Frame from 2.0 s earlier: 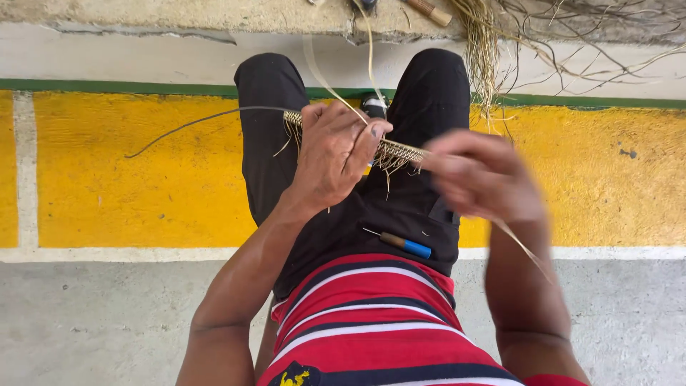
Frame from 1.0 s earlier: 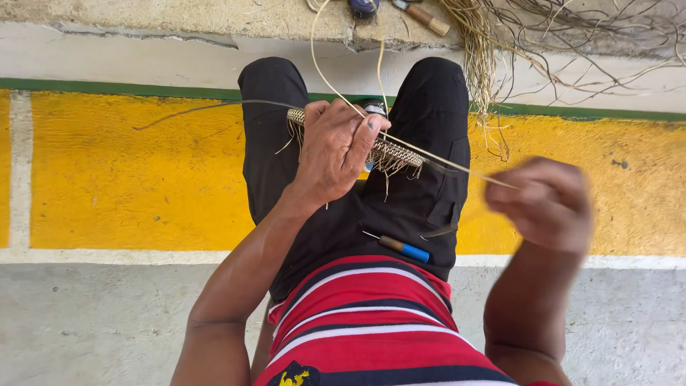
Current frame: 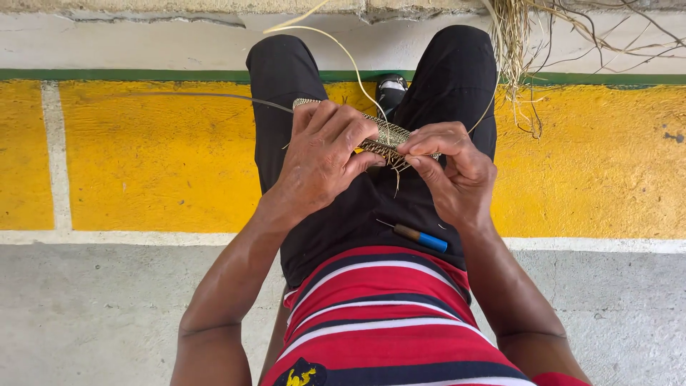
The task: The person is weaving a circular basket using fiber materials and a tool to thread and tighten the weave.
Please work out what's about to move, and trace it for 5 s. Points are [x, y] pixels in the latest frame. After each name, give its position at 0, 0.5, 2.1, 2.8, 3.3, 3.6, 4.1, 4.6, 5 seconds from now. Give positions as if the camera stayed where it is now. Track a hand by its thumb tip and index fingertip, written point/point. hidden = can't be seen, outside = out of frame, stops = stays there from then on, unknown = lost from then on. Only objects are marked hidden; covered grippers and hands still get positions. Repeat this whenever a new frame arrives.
pale fiber weaving strand: [322, 33] [399, 44] [318, 83] [393, 110] [444, 164] [496, 217] [451, 74] [454, 81] [457, 80]
left hand: [381, 163]/[376, 131] [383, 169]/[377, 141] [387, 183]/[383, 166] [388, 185]/[389, 171] [387, 171]/[382, 153] [386, 175]/[381, 147] stops
right hand: [407, 160]/[415, 152] [394, 162]/[403, 155] [394, 141]/[388, 147] [394, 55]/[395, 65] unknown

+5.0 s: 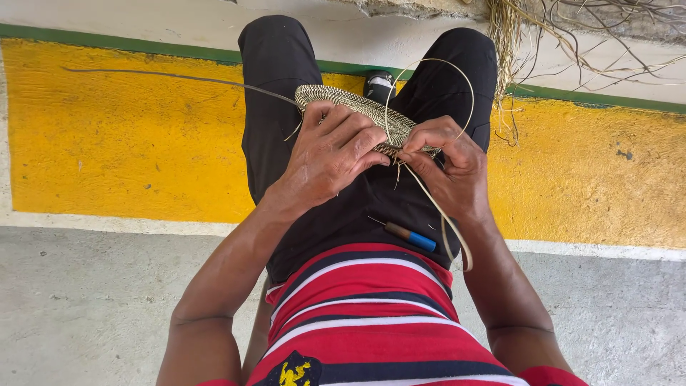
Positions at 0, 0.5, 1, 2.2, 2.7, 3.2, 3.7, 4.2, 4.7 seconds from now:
round woven basket: [368, 117] [366, 118] [371, 116] [371, 111] [373, 119] [374, 131] [365, 124] [367, 126] [376, 129]
pale fiber weaving strand: [463, 75] [457, 83] [444, 92] [458, 27] [428, 42] [398, 57] [429, 63] [378, 42] [367, 92]
left hand: [387, 167]/[385, 136] [384, 165]/[383, 138] [385, 168]/[385, 143] [383, 165]/[385, 139] [383, 165]/[384, 140] [380, 167]/[379, 143] [378, 168]/[380, 145] [379, 168]/[384, 139] [380, 173]/[393, 148]
right hand: [398, 155]/[410, 149] [394, 157]/[401, 150] [394, 161]/[400, 152] [403, 150]/[389, 139] [406, 132]/[403, 114] [439, 121]/[430, 111] [379, 110]/[371, 122] [378, 84]/[377, 120] [368, 43]/[380, 54]

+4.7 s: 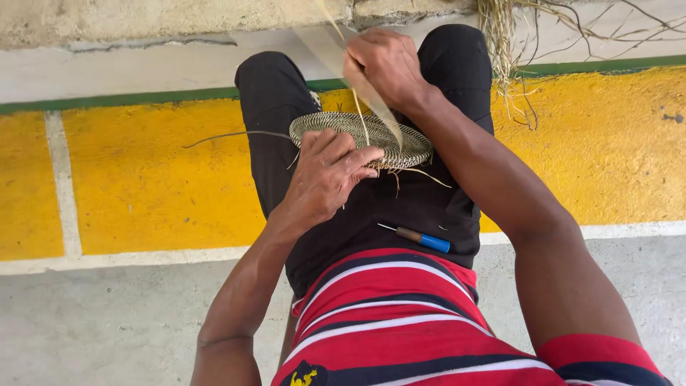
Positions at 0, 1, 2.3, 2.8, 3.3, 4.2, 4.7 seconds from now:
round woven basket: [362, 137] [354, 136] stops
pale fiber weaving strand: [357, 102] [491, 64] [367, 98] [385, 70] [378, 59] [352, 24] [363, 39]
left hand: [374, 178]/[381, 153] [373, 172]/[377, 143] [380, 179]/[367, 160] [382, 180]/[373, 161] [379, 166]/[367, 141] stops
right hand: [350, 55]/[363, 64] [390, 114]/[381, 103] [376, 61]/[381, 75] outside/[394, 10] unknown

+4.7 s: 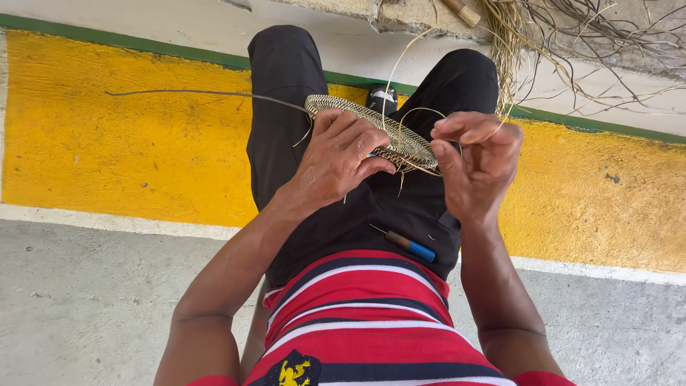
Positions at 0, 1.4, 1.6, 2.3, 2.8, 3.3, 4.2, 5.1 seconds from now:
round woven basket: [377, 129] [374, 130] [374, 130] [372, 130] [377, 135] [372, 139] [368, 148] [378, 146]
pale fiber weaving strand: [413, 41] [384, 22] [377, 28] [442, 44] [426, 62] [427, 72] [438, 62] [428, 73]
left hand: [393, 172]/[387, 141] [387, 169]/[388, 142] [385, 175]/[383, 142] [384, 177]/[380, 149] [382, 183]/[378, 161] [384, 185]/[379, 162] [369, 193]/[364, 159] [363, 170]/[358, 161]
right hand: [435, 143]/[466, 134] [388, 171]/[402, 159] [389, 170]/[404, 161] [386, 170]/[399, 165] [484, 127]/[478, 121] [401, 136]/[397, 120] [408, 184]/[406, 172] [404, 185]/[400, 174]

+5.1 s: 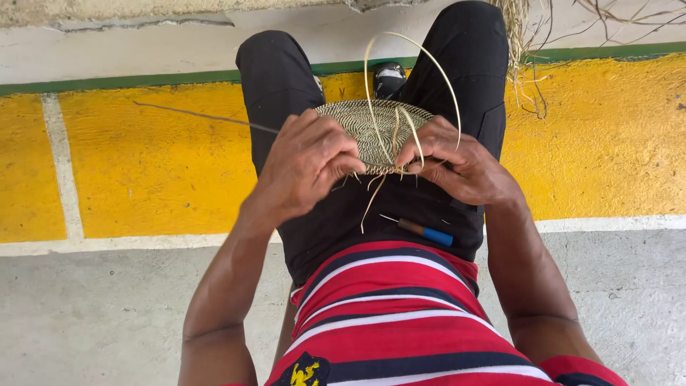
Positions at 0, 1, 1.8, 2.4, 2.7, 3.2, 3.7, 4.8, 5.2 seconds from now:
pale fiber weaving strand: [416, 43] [415, 34] [422, 45] [424, 32] [426, 26] [430, 44] [446, 61] [369, 78] [541, 280]
left hand: [360, 164]/[353, 155] [355, 169]/[339, 159] [381, 173]/[383, 156] [370, 154]/[370, 148] [376, 167]/[380, 154] [376, 166]/[387, 157] [374, 165]/[398, 147] [374, 163]/[397, 147] [382, 168]/[394, 144]
right hand: [411, 170]/[403, 160] [415, 159]/[410, 146] [427, 124]/[419, 110] [405, 164]/[400, 152] [408, 163]/[402, 151] [405, 122]/[401, 116] [401, 115]/[394, 115] outside/[379, 15] [486, 127]/[455, 110]

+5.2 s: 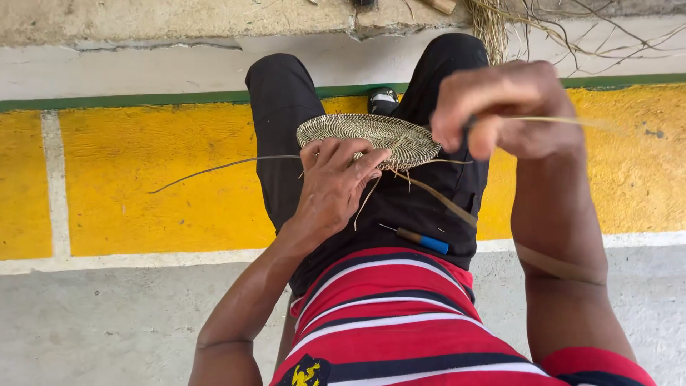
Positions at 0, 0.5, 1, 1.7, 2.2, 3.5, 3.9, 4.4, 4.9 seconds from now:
pale fiber weaving strand: [525, 253] [412, 66] [568, 96] [487, 113] hidden [423, 42] [401, 42] [426, 30] [428, 36]
left hand: [377, 175]/[388, 151] [375, 178]/[386, 149] [380, 178]/[394, 154] [384, 173]/[396, 150] [379, 163]/[392, 140] [380, 172]/[372, 148] [381, 171]/[373, 149] [382, 176]/[373, 152] [375, 165]/[373, 155]
right hand: [469, 123]/[442, 113] [381, 150]/[372, 144] [384, 159]/[382, 160] [376, 98]/[390, 105] unknown

